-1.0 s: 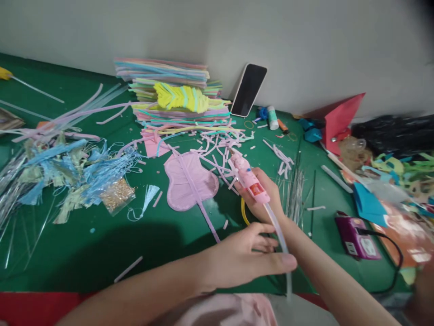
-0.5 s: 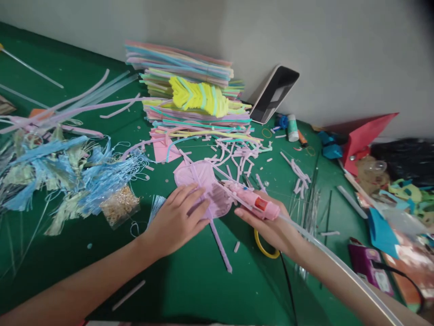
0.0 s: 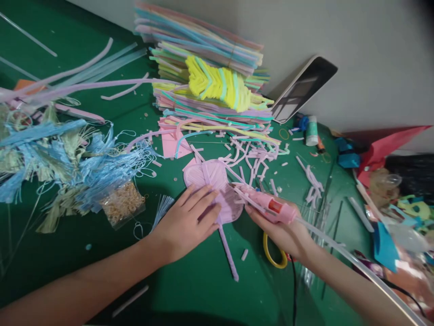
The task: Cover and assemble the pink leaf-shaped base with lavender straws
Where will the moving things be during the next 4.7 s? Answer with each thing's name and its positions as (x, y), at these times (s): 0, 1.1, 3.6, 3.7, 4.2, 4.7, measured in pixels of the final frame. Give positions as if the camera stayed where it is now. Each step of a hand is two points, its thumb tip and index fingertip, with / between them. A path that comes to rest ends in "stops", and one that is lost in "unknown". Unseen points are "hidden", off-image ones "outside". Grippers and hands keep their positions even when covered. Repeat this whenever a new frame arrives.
pink hot glue gun: (269, 205) hidden (278, 214) (278, 216) (276, 213) (281, 218)

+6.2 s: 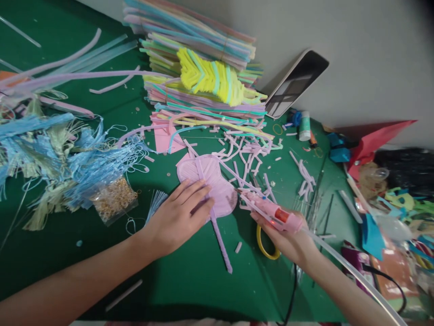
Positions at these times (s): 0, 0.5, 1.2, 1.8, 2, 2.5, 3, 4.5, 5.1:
pink hot glue gun: (275, 213) (274, 213) (285, 232) (293, 188) (287, 196) (331, 218) stops
pink-lavender leaf-shaped fan base with stem: (207, 185) (207, 184) (208, 184) (207, 197) (209, 206) (267, 171) (331, 189) hidden hidden
left hand: (205, 213)/(211, 203) (205, 212)/(211, 203) (207, 212)/(214, 205) (209, 180)/(190, 159) (212, 189)/(194, 170) (302, 122)/(291, 79) (343, 144)/(364, 120) unknown
right hand: (254, 214)/(248, 202) (254, 214)/(248, 203) (263, 232)/(265, 228) (289, 200)/(291, 194) (289, 211)/(292, 196) (418, 132)/(412, 88) unknown

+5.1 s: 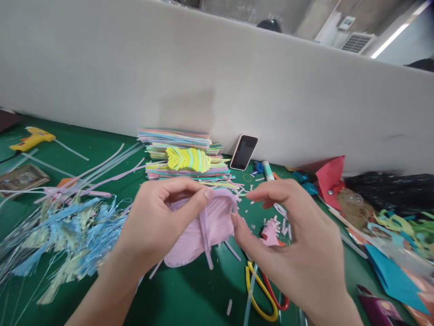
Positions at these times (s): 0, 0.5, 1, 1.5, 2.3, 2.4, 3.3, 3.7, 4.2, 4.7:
pink-lavender leaf-shaped fan base with stem: (203, 226) (192, 221) (197, 224) (198, 225) (203, 227) (208, 220) (214, 218) (215, 214) (211, 215) (209, 216)
left hand: (213, 192)/(214, 200) (202, 184)/(202, 190) (200, 180)/(200, 189) (202, 180)/(202, 187) (201, 183)/(213, 177) (201, 183)/(212, 180) (209, 190)/(211, 192) (212, 194)/(213, 195) (215, 203)/(214, 198) (214, 209)/(215, 202)
right hand: (243, 211)/(250, 202) (229, 220)/(231, 207) (236, 216)/(235, 201) (253, 229)/(237, 213) (258, 233)/(235, 222) (259, 233)/(237, 221) (262, 241)/(240, 236) (261, 238)/(239, 234) (257, 233)/(238, 228) (253, 231)/(236, 226)

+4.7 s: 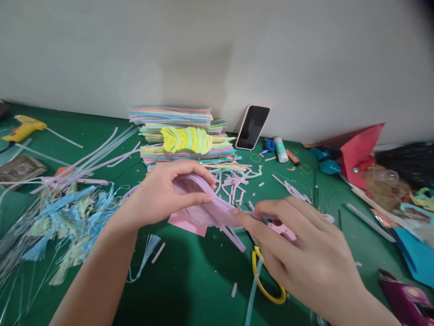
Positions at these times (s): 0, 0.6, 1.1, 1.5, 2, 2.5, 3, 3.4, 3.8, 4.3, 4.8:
pink-lavender leaf-shaped fan base with stem: (205, 205) (202, 211) (200, 212) (201, 211) (202, 210) (202, 211) (202, 211) (201, 214) stops
left hand: (212, 196)/(212, 187) (210, 199)/(209, 192) (206, 196)/(208, 191) (208, 196)/(209, 194) (208, 195)/(209, 194) (208, 195)/(210, 195) (207, 198)/(209, 195) (208, 203)/(209, 196) (207, 203)/(209, 196) (209, 201)/(211, 203) (213, 201)/(212, 203)
right hand: (259, 221)/(238, 215) (258, 219)/(236, 218) (254, 215)/(237, 216) (250, 212)/(238, 211) (252, 213)/(237, 209) (251, 212)/(247, 213) (240, 213)/(244, 214) (237, 216)/(240, 219) (237, 214)/(237, 218) (232, 214)/(231, 212) (226, 215)/(229, 214)

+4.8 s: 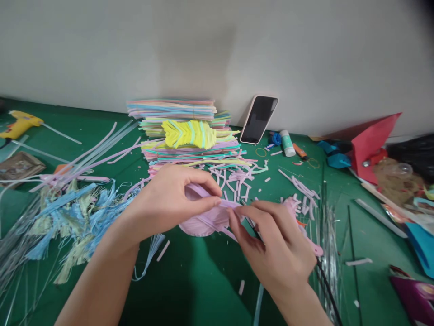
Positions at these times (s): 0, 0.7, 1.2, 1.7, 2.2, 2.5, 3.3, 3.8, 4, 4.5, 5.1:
right hand: (235, 213)/(239, 213) (236, 210)/(239, 215) (238, 209)/(247, 208) (248, 214)/(254, 223) (245, 228)/(248, 237) (247, 227)/(245, 229) (251, 214)/(251, 218) (253, 218)/(253, 221) (255, 213)/(254, 216) (251, 206)/(255, 211) (249, 214)/(247, 220)

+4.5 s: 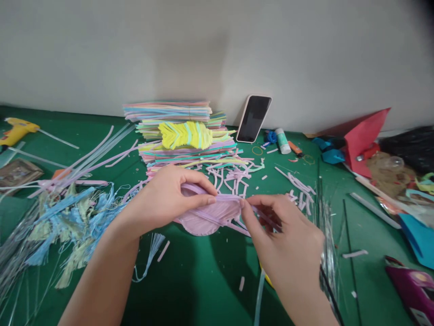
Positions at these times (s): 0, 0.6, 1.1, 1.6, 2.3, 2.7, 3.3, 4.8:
right hand: (247, 202)/(250, 208) (245, 210)/(243, 216) (245, 213)/(241, 218) (245, 211)/(243, 215) (232, 212)/(228, 205) (241, 214)/(243, 211) (245, 214)/(244, 210) (238, 209)/(236, 211)

